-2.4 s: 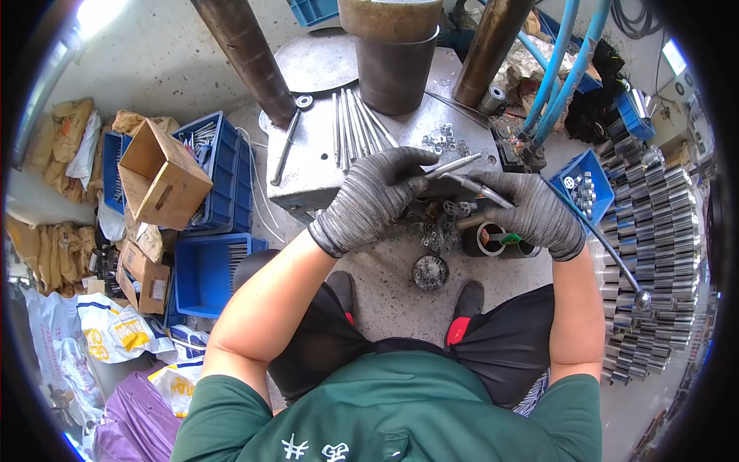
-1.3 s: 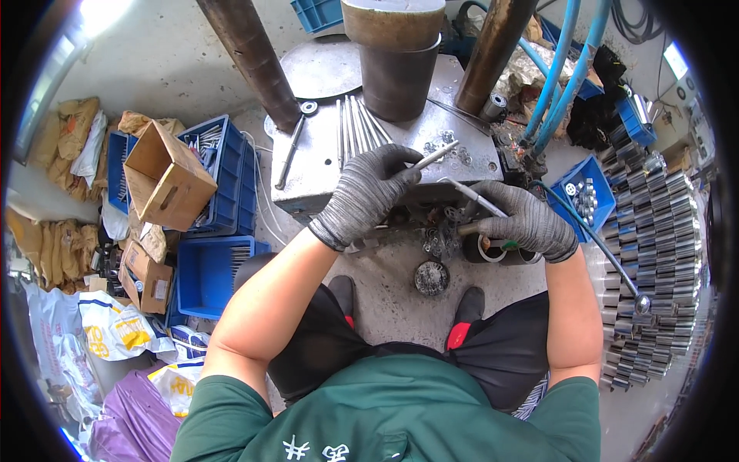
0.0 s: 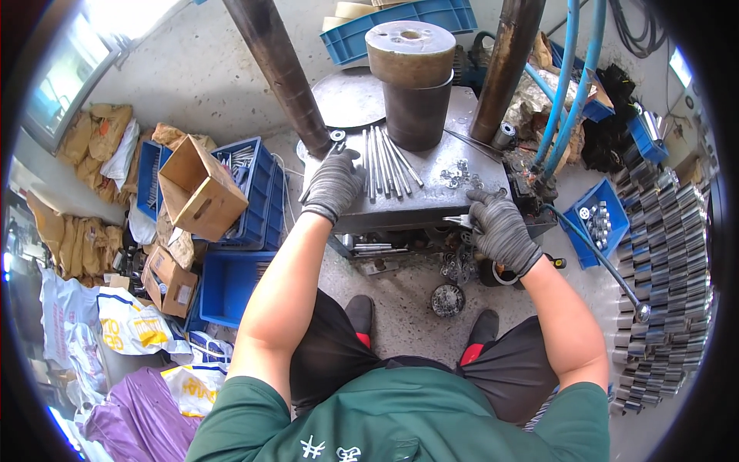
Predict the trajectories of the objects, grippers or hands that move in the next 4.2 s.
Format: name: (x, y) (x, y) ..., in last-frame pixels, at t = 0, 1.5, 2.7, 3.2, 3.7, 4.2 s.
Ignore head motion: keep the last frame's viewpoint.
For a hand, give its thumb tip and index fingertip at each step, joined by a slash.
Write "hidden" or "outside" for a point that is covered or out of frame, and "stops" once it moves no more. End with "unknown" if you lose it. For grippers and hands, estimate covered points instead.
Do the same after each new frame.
metal snap-ring pliers: (464, 221) (509, 180) (487, 196) (469, 199) (468, 202) (472, 208)
steel rod: (336, 149) (324, 175) stops
steel rod: (365, 161) (372, 142) (435, 163) (411, 165) (411, 164) (420, 161)
left hand: (358, 173)/(356, 161) (375, 160)/(367, 159) (447, 185)/(444, 186) (432, 181)/(429, 182) (433, 183)/(429, 184) (437, 185)/(435, 186)
right hand: (479, 226)/(474, 211) (490, 196)/(499, 156) (492, 211)/(478, 202) (494, 225)/(478, 190) (494, 222)/(475, 190) (486, 230)/(477, 196)

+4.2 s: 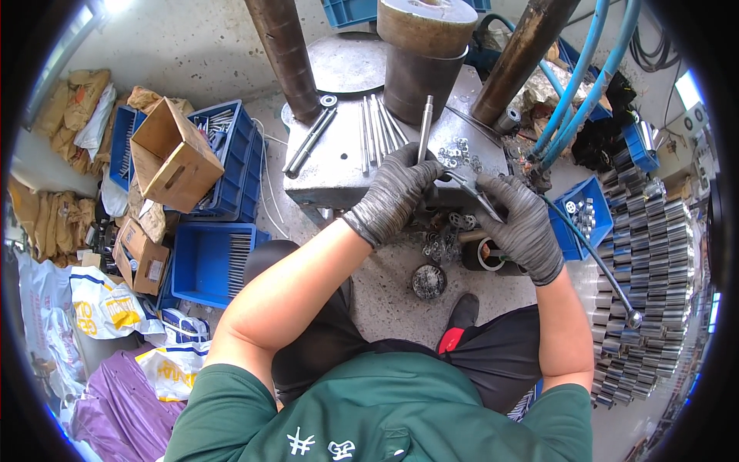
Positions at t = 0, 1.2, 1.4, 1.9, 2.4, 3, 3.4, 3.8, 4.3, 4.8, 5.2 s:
metal snap-ring pliers: (475, 193) (476, 213) (472, 210) (471, 199) (481, 200) (439, 196) (474, 178) (486, 177) (469, 183) (464, 193) (495, 185)
steel rod: (424, 136) (465, 184) (457, 179) (429, 152) (414, 125) (396, 126) (395, 131) (441, 154) (406, 140) (408, 140) (434, 144)
left hand: (440, 164)/(437, 165) (441, 189)/(458, 178) (436, 184)/(452, 169) (412, 156)/(438, 141) (398, 142)/(416, 118) (394, 141)/(413, 126) (411, 153)/(413, 135) (453, 178)/(452, 178) (427, 162)/(426, 168) (426, 161)/(424, 166) (432, 162)/(435, 153)
right hand: (487, 217)/(481, 181) (487, 241)/(476, 205) (484, 238)/(470, 201) (468, 238)/(455, 207) (492, 213)/(487, 189) (446, 194)/(442, 174) (451, 182)/(457, 175) (458, 188)/(461, 166) (474, 219)/(478, 166) (486, 217)/(472, 173) (501, 206)/(493, 171)

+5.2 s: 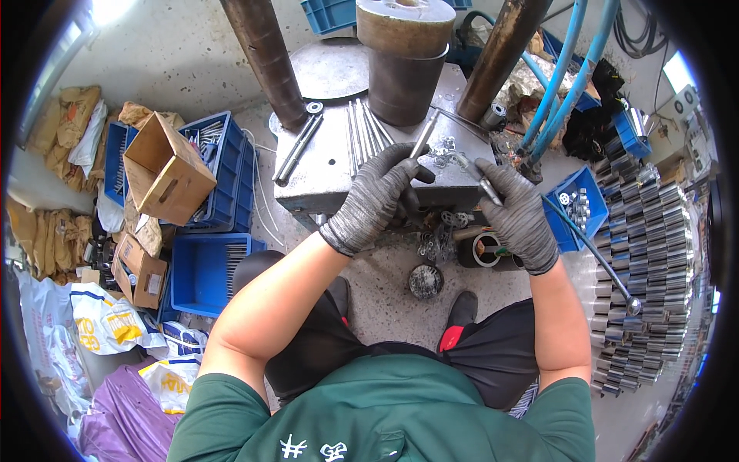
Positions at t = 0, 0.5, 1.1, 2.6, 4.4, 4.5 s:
metal snap-ring pliers: (483, 181) (494, 188) (474, 213) (460, 202) (478, 167) (479, 167)
steel rod: (419, 144) (429, 169) (439, 193) (301, 131) (306, 149) (306, 149)
steel rod: (350, 141) (350, 141) (350, 141) (350, 141) (426, 153) (426, 153)
left hand: (417, 162)/(421, 153) (410, 177)/(421, 157) (434, 188)/(443, 191) (347, 145)/(337, 127) (443, 169)/(442, 173) (441, 167)/(440, 171)
right hand: (490, 202)/(480, 167) (497, 203)/(489, 174) (481, 231)/(467, 198) (473, 210)/(467, 193) (451, 185)/(458, 170) (451, 185)/(458, 170)

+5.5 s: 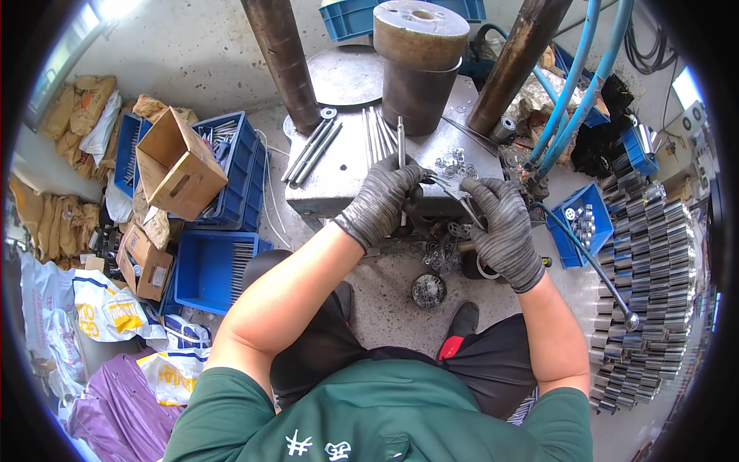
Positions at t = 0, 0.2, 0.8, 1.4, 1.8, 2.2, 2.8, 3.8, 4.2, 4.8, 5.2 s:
metal snap-ring pliers: (458, 194) (458, 193) (500, 191) (476, 211) (468, 214) (463, 215) (474, 194) (462, 204) (462, 204) (483, 177) (491, 144)
steel rod: (402, 162) (402, 161) (433, 169) (450, 188) (447, 189) (445, 184) (420, 153) (396, 148) (388, 149) (395, 150) (441, 151)
left hand: (423, 167)/(418, 171) (422, 169)/(418, 174) (423, 181)/(424, 177) (431, 193)/(441, 183) (426, 197)/(441, 186) (418, 198)/(442, 181) (410, 171)/(422, 148) (400, 159)/(409, 152) (397, 156)/(406, 151) (405, 159)/(412, 153) (448, 178)/(448, 166)
right hand: (477, 218)/(467, 184) (479, 218)/(466, 183) (495, 204)/(493, 174) (483, 233)/(473, 201) (477, 237)/(460, 204) (473, 240)/(452, 206) (474, 226)/(463, 210) (474, 207)/(470, 187) (471, 205)/(468, 186) (472, 183)/(479, 172) (472, 160)/(477, 153)

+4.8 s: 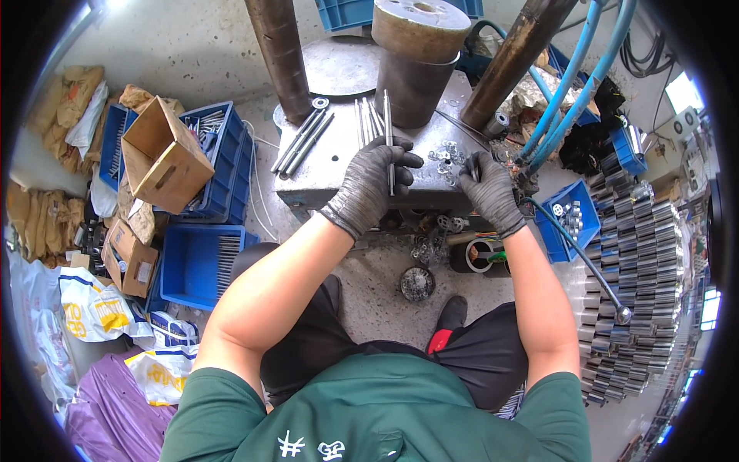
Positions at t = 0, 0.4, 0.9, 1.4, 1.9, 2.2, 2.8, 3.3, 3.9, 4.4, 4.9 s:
metal snap-ring pliers: (476, 171) (484, 139) (485, 138) (490, 157) (487, 172) (484, 179) (482, 177) (486, 179) (480, 176) (478, 175) (504, 164)
steel rod: (389, 142) (435, 144) (447, 129) (450, 137) (441, 128) (440, 124) (440, 130) (441, 126) (437, 134) (435, 132) (449, 130)
left hand: (400, 151)/(407, 145) (441, 171)/(442, 159) (452, 148)/(448, 149) (433, 151)/(429, 144) (437, 151)/(432, 150) (446, 145)/(440, 144) (439, 151)/(433, 151) (444, 144)/(442, 143) (447, 146)/(440, 143) (447, 147)/(440, 143) (446, 139)/(448, 135)
right hand: (464, 177)/(471, 166) (465, 154)/(470, 147) (463, 152)/(468, 146) (481, 177)/(479, 152) (493, 201)/(492, 159) (502, 201)/(490, 164) (500, 200)/(489, 165) (501, 197)/(490, 162) (500, 195)/(485, 162) (499, 196)/(485, 163) (502, 183)/(503, 155)

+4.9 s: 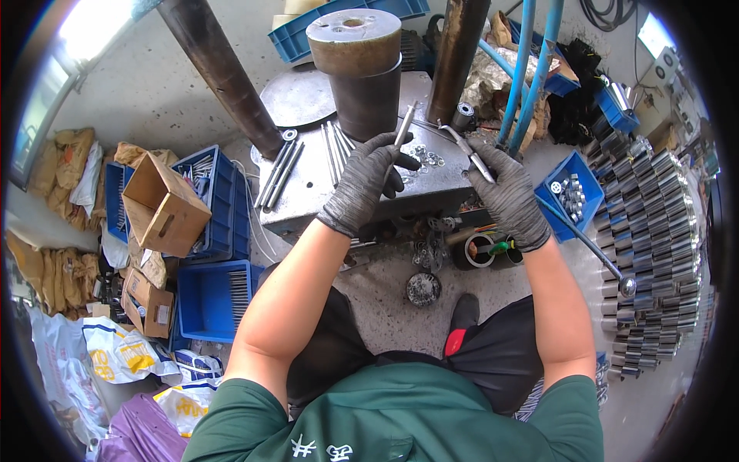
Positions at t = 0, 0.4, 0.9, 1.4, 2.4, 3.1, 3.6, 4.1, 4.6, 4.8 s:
metal snap-ring pliers: (471, 155) (474, 164) (453, 200) (451, 201) (436, 178) (407, 209) (403, 199) (457, 153) (450, 169) (446, 169)
steel rod: (401, 136) (407, 153) (398, 188) (391, 193) (290, 160) (278, 178) stops
steel rod: (328, 156) (328, 156) (328, 156) (328, 156) (328, 156) (317, 148) (317, 149) (310, 147) (389, 154) (411, 160)
left hand: (402, 145)/(408, 139) (401, 171)/(404, 147) (407, 183)/(417, 176) (405, 182)/(414, 184) (293, 181)/(296, 178) (328, 168)/(322, 153) (329, 169)/(319, 148) (319, 155)/(309, 141) (404, 180)/(405, 173) (419, 189)/(415, 181)
right hand: (473, 175)/(469, 146) (474, 181)/(470, 152) (463, 219)/(446, 190) (459, 218)/(444, 187) (439, 212)/(434, 193) (425, 211)/(415, 193) (417, 200)/(413, 192) (435, 178)/(442, 165) (425, 185)/(432, 175) (424, 189)/(432, 179)

